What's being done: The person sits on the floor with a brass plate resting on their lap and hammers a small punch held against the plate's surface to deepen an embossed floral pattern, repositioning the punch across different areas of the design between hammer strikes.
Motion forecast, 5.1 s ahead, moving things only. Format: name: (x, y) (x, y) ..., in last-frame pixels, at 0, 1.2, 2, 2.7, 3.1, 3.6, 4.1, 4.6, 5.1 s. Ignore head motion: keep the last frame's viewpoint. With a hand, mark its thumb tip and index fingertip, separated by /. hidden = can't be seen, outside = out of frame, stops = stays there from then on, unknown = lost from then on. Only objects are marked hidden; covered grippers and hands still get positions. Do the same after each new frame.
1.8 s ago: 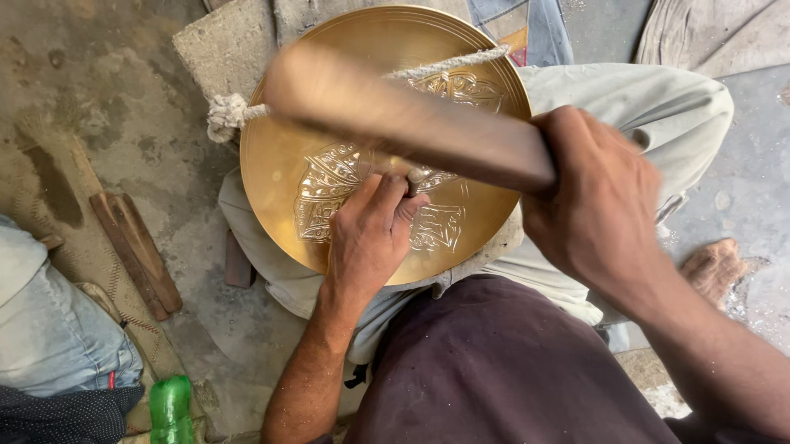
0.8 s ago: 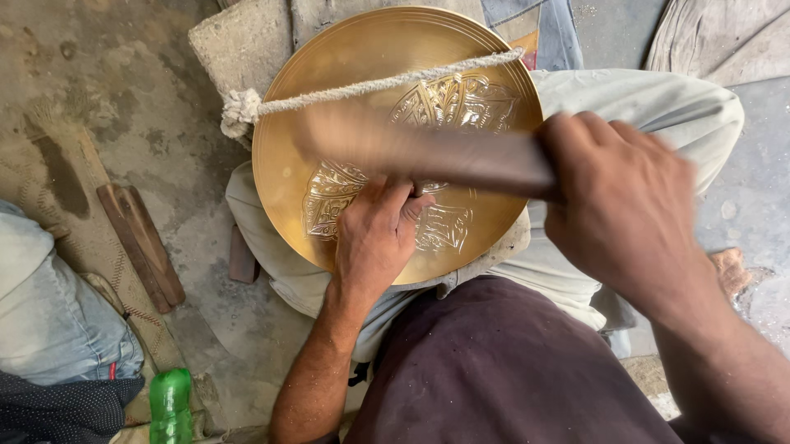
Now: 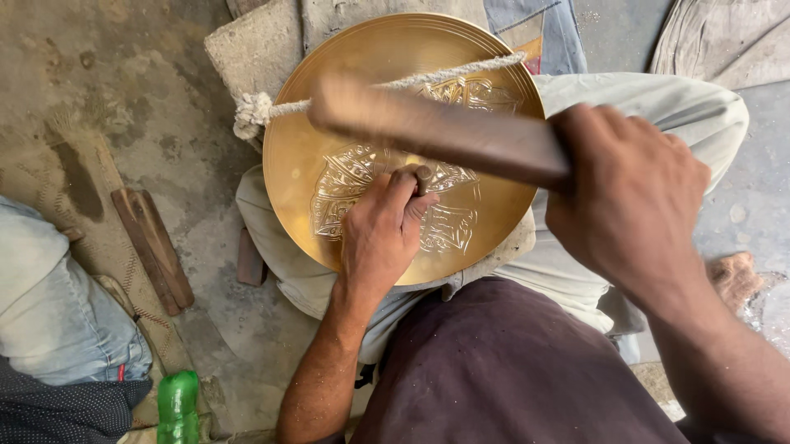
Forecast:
wooden mallet stick: (506, 148) (554, 151) (559, 146) (559, 146) (615, 126) (610, 128) (545, 158) (553, 138) (595, 118)
small metal punch: (421, 181) (425, 195) (427, 201) (428, 197) (423, 194) (422, 195) (422, 207) (420, 198) (422, 198)
left hand: (434, 196)/(420, 177) (440, 211)/(425, 186) (440, 211)/(423, 192) (439, 209)/(423, 190) (437, 210)/(420, 187) stops
right hand: (554, 160)/(558, 139) (614, 166)/(604, 113) (624, 154)/(585, 104) (617, 153)/(589, 110) (604, 155)/(593, 101) (597, 153)/(584, 90) (591, 149)/(570, 101) (575, 148)/(565, 123) (566, 158)/(555, 118)

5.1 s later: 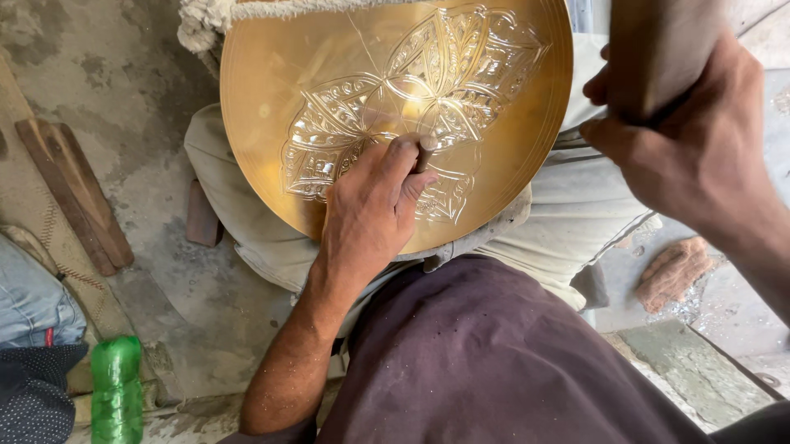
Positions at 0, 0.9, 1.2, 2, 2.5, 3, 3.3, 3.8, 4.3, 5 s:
wooden mallet stick: (654, 68) (637, 76) (660, 85) (677, 87) (582, 134) (598, 146) (618, 142) (666, 84) (694, 72) (687, 72)
small metal punch: (423, 154) (425, 153) (424, 154) (423, 154) (419, 159) (422, 155) (401, 148) (422, 147) stops
right hand: (606, 117)/(604, 65) (619, 126)/(632, 67) (629, 131)/(627, 76) (634, 122)/(640, 85) (643, 150)/(650, 97) (652, 173)/(650, 134) (635, 164)/(654, 127) (631, 152)/(642, 78) (645, 104)/(664, 56) (633, 119)/(642, 71)

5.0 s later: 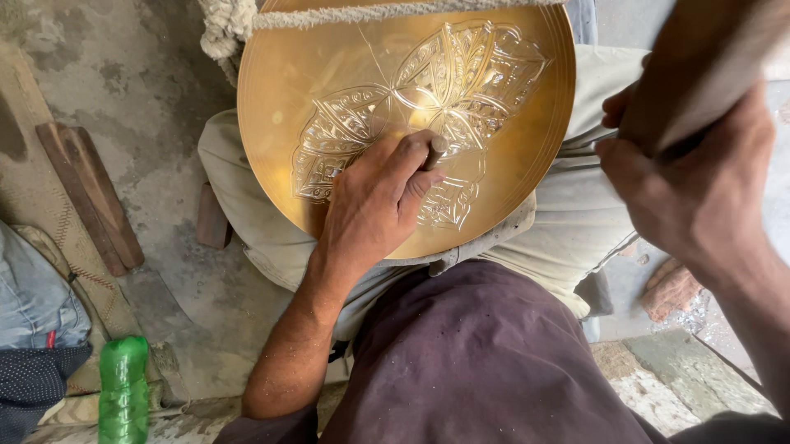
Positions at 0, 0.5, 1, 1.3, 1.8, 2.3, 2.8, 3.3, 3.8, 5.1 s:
wooden mallet stick: (685, 86) (580, 129) (690, 88) (581, 124) (652, 107) (687, 164) (680, 219) (691, 183) (522, 141) (548, 149)
small metal punch: (433, 153) (432, 161) (437, 153) (434, 159) (437, 149) (295, 170) (316, 258) (431, 190) (425, 183) (420, 189)
left hand: (441, 170)/(432, 144) (438, 171)/(434, 144) (439, 170)/(436, 136) (441, 168)/(440, 134) (437, 169)/(437, 134) (339, 183)/(324, 167) (351, 264)/(326, 249) (446, 211)/(427, 183) (437, 205)/(420, 182) (430, 201)/(412, 177)
right hand: (634, 130)/(642, 85) (638, 131)/(636, 91) (621, 136)/(629, 84) (637, 124)/(639, 79) (629, 139)/(647, 98) (644, 186)/(684, 152) (637, 216)/(647, 209) (624, 218)/(677, 180) (576, 176)/(559, 109) (589, 148)/(577, 88)

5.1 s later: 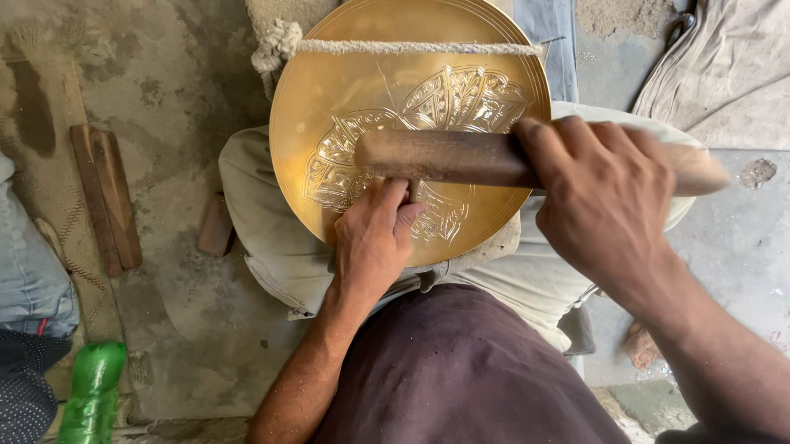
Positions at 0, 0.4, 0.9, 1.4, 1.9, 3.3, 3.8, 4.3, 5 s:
wooden mallet stick: (525, 162) (521, 117) (550, 116) (564, 117) (559, 129) (584, 149) (526, 151) (522, 152) (509, 162)
small metal punch: (413, 191) (410, 186) (406, 186) (405, 184) (404, 185) (398, 180) (394, 181) (393, 180) (391, 186)
left hand: (422, 202)/(408, 180) (420, 201)/(407, 183) (415, 201)/(405, 180) (415, 202)/(402, 179) (413, 203)/(400, 180) (407, 205)/(394, 178) (402, 203)/(391, 177) stops
right hand: (559, 163)/(547, 111) (558, 165)/(553, 113) (566, 161)/(564, 102) (563, 154)/(558, 106) (558, 165)/(549, 125) (538, 196)/(577, 145) (552, 171)/(546, 129) (544, 159)/(540, 128) (550, 165)/(532, 124)

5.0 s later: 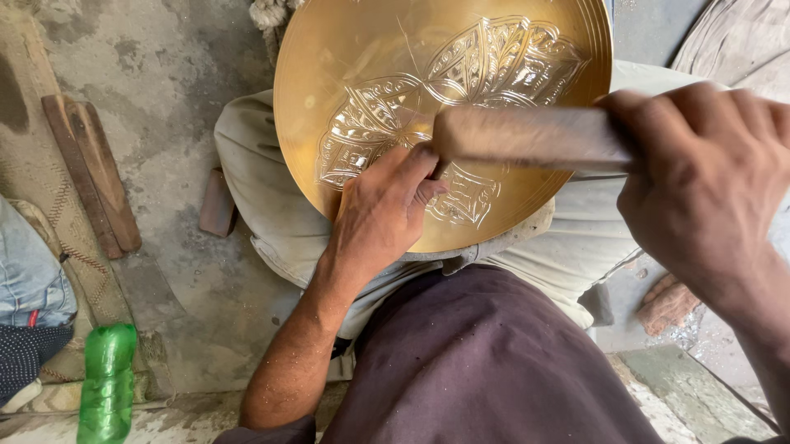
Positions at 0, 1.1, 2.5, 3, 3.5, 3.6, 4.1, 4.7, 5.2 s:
wooden mallet stick: (586, 139) (686, 99) (663, 85) (691, 168) (677, 258) (682, 272) (673, 261) (683, 216) (581, 93)
small metal punch: (439, 168) (430, 154) (429, 159) (340, 178) (284, 201) (297, 214) (288, 271) (462, 138) (466, 130)
left hand: (449, 184)/(440, 150) (441, 175)/(424, 146) (437, 177)/(423, 154) (375, 175)/(359, 160) (319, 216)/(282, 188) (330, 227)/(298, 208) (321, 277)/(303, 260) (483, 158)/(466, 128) (479, 156)/(465, 121)
right hand: (637, 142)/(626, 93) (620, 141)/(668, 94) (616, 129)/(636, 87) (649, 197)/(690, 166) (630, 251)/(647, 246) (631, 262)/(646, 260) (625, 259)/(638, 259) (633, 232)/(661, 212) (613, 113)/(638, 67)

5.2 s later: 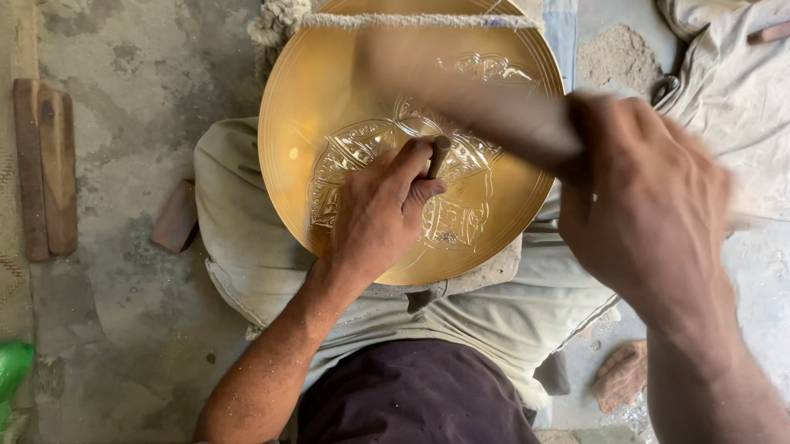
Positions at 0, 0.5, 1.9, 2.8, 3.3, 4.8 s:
wooden mallet stick: (543, 133) (549, 152) (546, 166) (646, 178) (634, 168) (638, 192)
small metal punch: (437, 157) (436, 168) (434, 171) (423, 184) (429, 182) (415, 176)
left hand: (447, 183)/(436, 148) (446, 187)/(436, 151) (440, 196)/(440, 157) (433, 207)/(425, 174) (433, 207)/(428, 174) (423, 200)/(416, 164)
right hand: (570, 156)/(592, 113) (584, 161)/(591, 114) (580, 193)/(584, 151) (597, 212)/(613, 168) (603, 216)/(598, 178) (601, 257)/(602, 221)

